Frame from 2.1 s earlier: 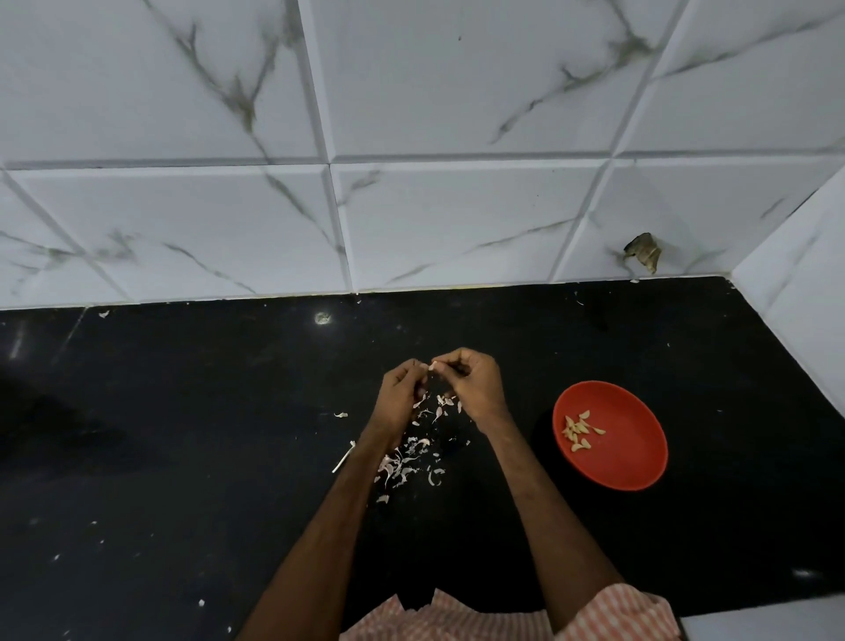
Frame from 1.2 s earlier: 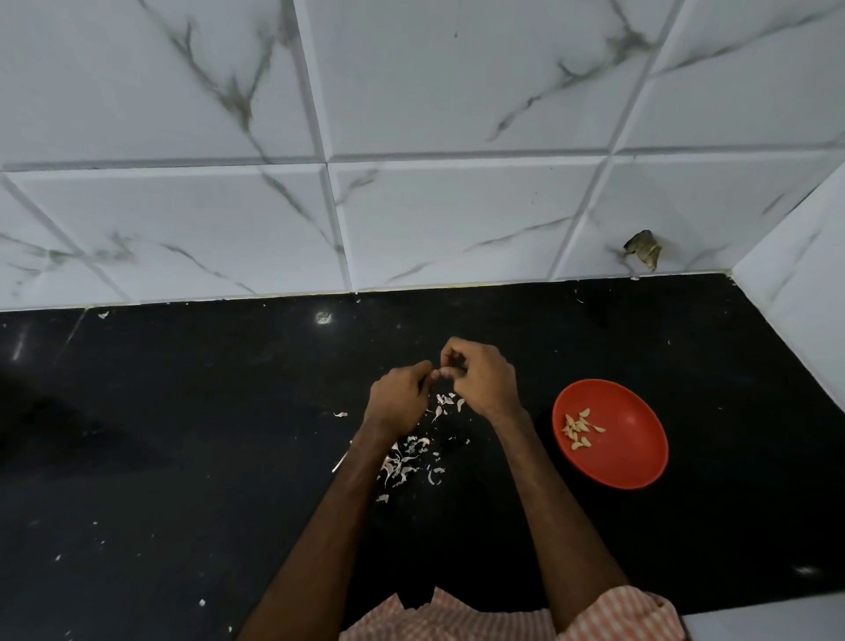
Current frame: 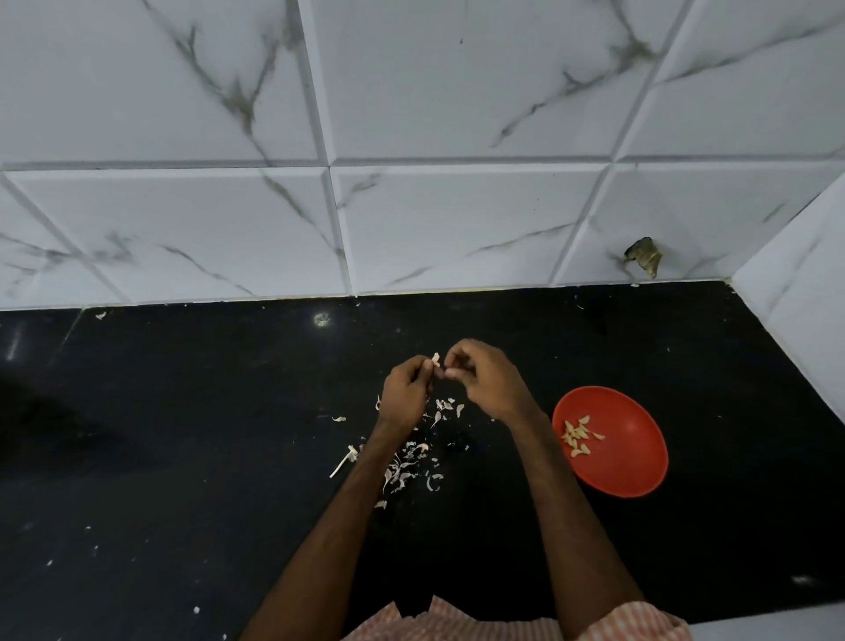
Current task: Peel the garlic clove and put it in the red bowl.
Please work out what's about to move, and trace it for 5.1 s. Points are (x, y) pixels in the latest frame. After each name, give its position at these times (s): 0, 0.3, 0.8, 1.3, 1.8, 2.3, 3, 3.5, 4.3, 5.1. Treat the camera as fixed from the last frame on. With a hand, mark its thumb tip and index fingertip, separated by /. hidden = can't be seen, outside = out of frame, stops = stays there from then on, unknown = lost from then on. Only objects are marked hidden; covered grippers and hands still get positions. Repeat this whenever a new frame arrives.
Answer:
left hand: (428, 362)/(439, 381) (437, 366)/(443, 388) (430, 357)/(431, 375) (429, 356)/(432, 377) (421, 356)/(436, 377) (419, 352)/(427, 373) (419, 354)/(426, 375) (433, 363)/(433, 363) (414, 352)/(422, 357) (397, 390)/(401, 380)
right hand: (447, 370)/(446, 363) (447, 361)/(444, 361) (443, 353)/(438, 347) (438, 357)/(439, 344) (441, 360)/(441, 344) (435, 356)/(436, 342) (428, 364)/(433, 353) (441, 367)/(444, 353) (426, 361)/(429, 347) (452, 373)/(445, 356)

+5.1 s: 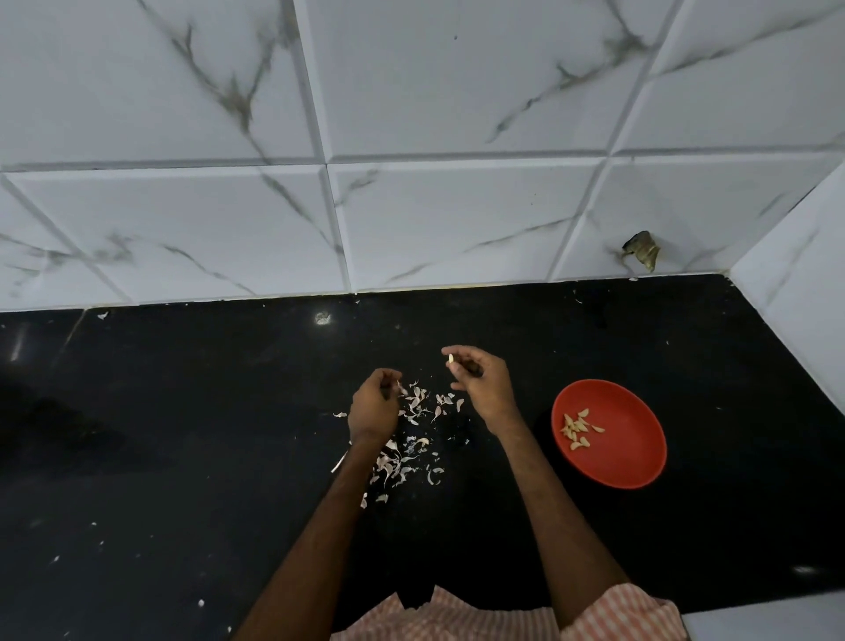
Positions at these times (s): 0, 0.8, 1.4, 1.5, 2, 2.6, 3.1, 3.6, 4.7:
small garlic clove: (450, 358) (466, 390) (552, 393) (576, 404) hidden hidden hidden hidden hidden
small garlic clove: hidden hidden hidden hidden (479, 398) (446, 388) (451, 380) (446, 372) (438, 352)
left hand: (397, 386)/(401, 376) (397, 407)/(411, 397) (436, 432)/(435, 432) (443, 424)/(440, 423) (478, 401)/(476, 396) (444, 396)/(443, 392) (448, 385)/(449, 385) (440, 378)/(442, 377) (431, 359)/(442, 359)
right hand: (451, 368)/(444, 351) (468, 397)/(462, 383) (553, 402)/(549, 390) (578, 412)/(576, 403) (566, 411)/(555, 406) (449, 391)/(446, 395) (452, 382)/(451, 387) (453, 376)/(448, 379) (432, 370)/(434, 381)

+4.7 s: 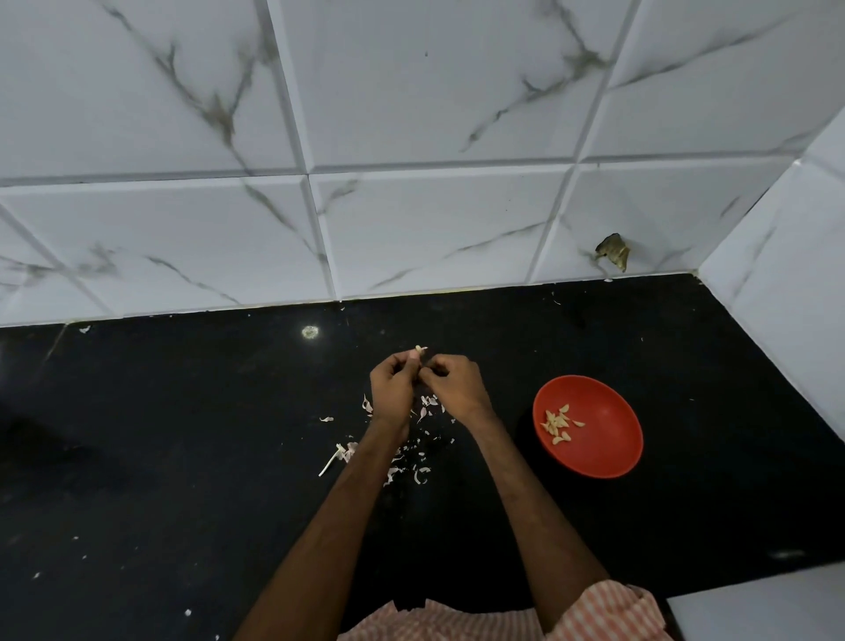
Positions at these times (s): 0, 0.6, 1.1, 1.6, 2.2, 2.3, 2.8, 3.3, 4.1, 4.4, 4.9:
small garlic clove: (420, 352) (424, 360) (420, 365) (413, 367) (415, 364) (424, 363) (454, 389) (508, 408) (595, 440) stops
left hand: (414, 359)/(425, 359) (419, 361)/(421, 374) (413, 363)/(424, 374) (406, 367)/(417, 375) (402, 365)/(417, 373) (397, 365)/(410, 374) (402, 403)/(408, 395) (495, 416)/(505, 401) (378, 451)/(380, 447) (376, 453)/(377, 451) (370, 430)/(371, 421)
right hand: (415, 370)/(417, 380) (430, 358)/(426, 349) (422, 363)/(420, 359) (421, 367)/(417, 358) (422, 368)/(419, 356) (427, 370)/(422, 356) (474, 361)/(443, 369) (588, 394)/(567, 388) (429, 430)/(414, 410) (437, 430)/(428, 428) (426, 432)/(427, 427)

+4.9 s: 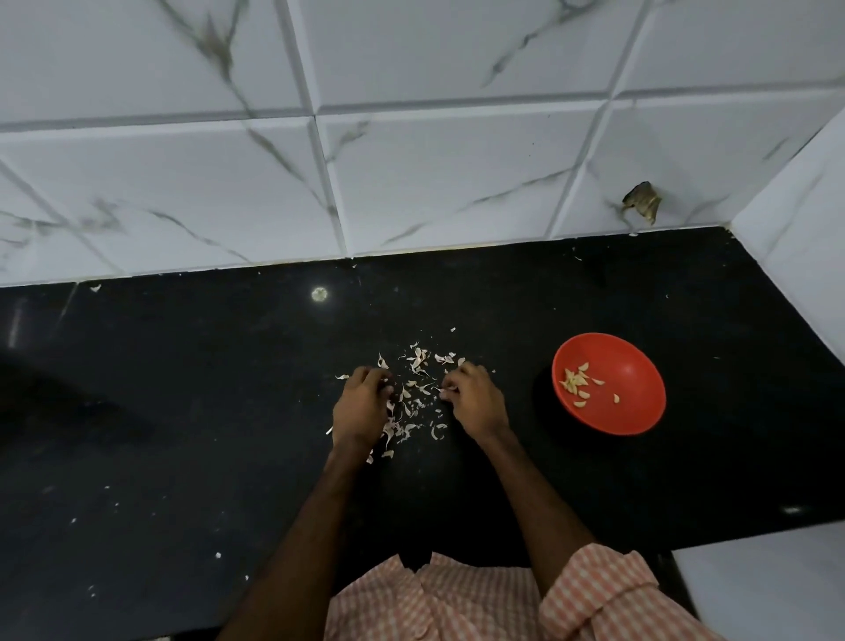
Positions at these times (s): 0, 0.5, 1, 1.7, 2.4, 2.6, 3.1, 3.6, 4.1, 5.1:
pink-skinned garlic clove: hidden (417, 364) (419, 361) (424, 357) (429, 355) (430, 357) (436, 347) (437, 334) stops
left hand: (386, 388)/(387, 379) (417, 372)/(421, 380) (419, 364)/(417, 380) (423, 359)/(420, 379) (423, 356)/(428, 372) (423, 357)/(428, 371) (431, 348)/(435, 361) (433, 346)/(439, 339) (429, 337)/(431, 342) (429, 338)/(430, 348)
right hand: (442, 390)/(444, 385) (424, 364)/(419, 361) (426, 359)/(421, 362) (428, 362)/(427, 365) (433, 355)/(430, 359) (433, 356)/(430, 360) (439, 348)/(436, 351) (442, 336)/(438, 338) (433, 341)/(436, 347) (436, 328)/(433, 329)

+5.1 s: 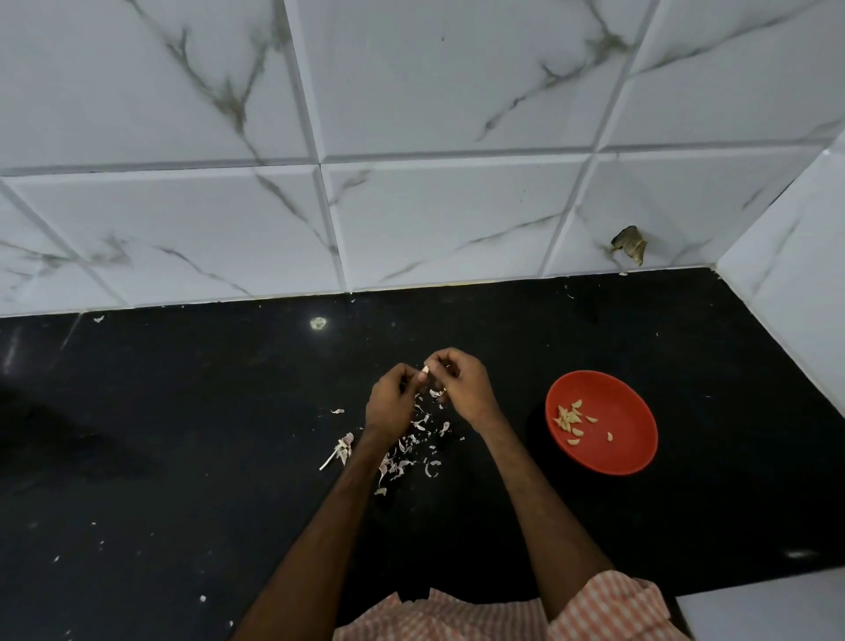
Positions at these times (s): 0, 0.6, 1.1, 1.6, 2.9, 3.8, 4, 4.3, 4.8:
left hand: (423, 374)/(424, 384) (428, 376)/(424, 384) (427, 382)/(424, 387) (428, 370)/(423, 381) (407, 384)/(407, 381) (412, 368)/(420, 367) (415, 366)/(421, 364) (419, 373)/(423, 376) (421, 384)/(424, 384)
right hand: (430, 364)/(428, 365) (433, 369)/(430, 372) (432, 365)/(427, 370) (429, 372)/(421, 367) (437, 365)/(428, 370) (417, 363)/(421, 361) (426, 363)/(425, 350) (425, 374)/(424, 352) (433, 386)/(413, 370)

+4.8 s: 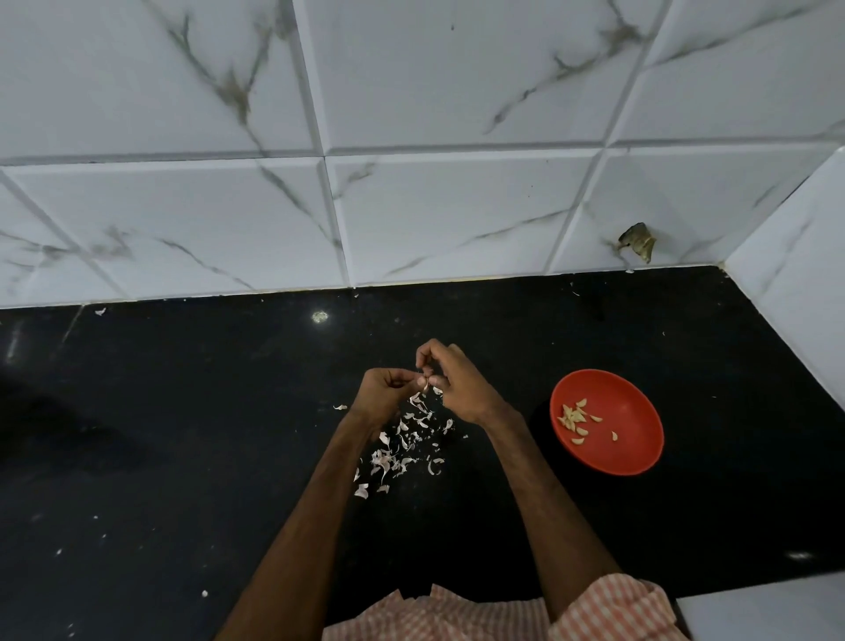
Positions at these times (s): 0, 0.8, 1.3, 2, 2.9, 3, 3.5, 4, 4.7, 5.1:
pink-skinned garlic clove: (425, 379) (430, 367) (424, 361) (420, 362) (423, 361) (423, 362) (425, 366) (427, 360) (416, 359) (419, 365)
left hand: (425, 382)/(428, 382) (428, 374)/(435, 368) (424, 372)/(431, 363) (420, 370)/(426, 367) (422, 367)/(423, 369) (422, 367)/(422, 369) (420, 369)/(423, 370) (422, 364)/(426, 355) (411, 361)/(418, 367) (418, 365)/(418, 375)
right hand: (438, 384)/(417, 367) (444, 382)/(424, 360) (445, 378)/(427, 359) (428, 368)/(429, 367) (425, 367)/(425, 368) (427, 365)/(425, 365) (425, 373)/(428, 374) (430, 362)/(425, 365) (431, 355)/(432, 369) (425, 365)/(425, 361)

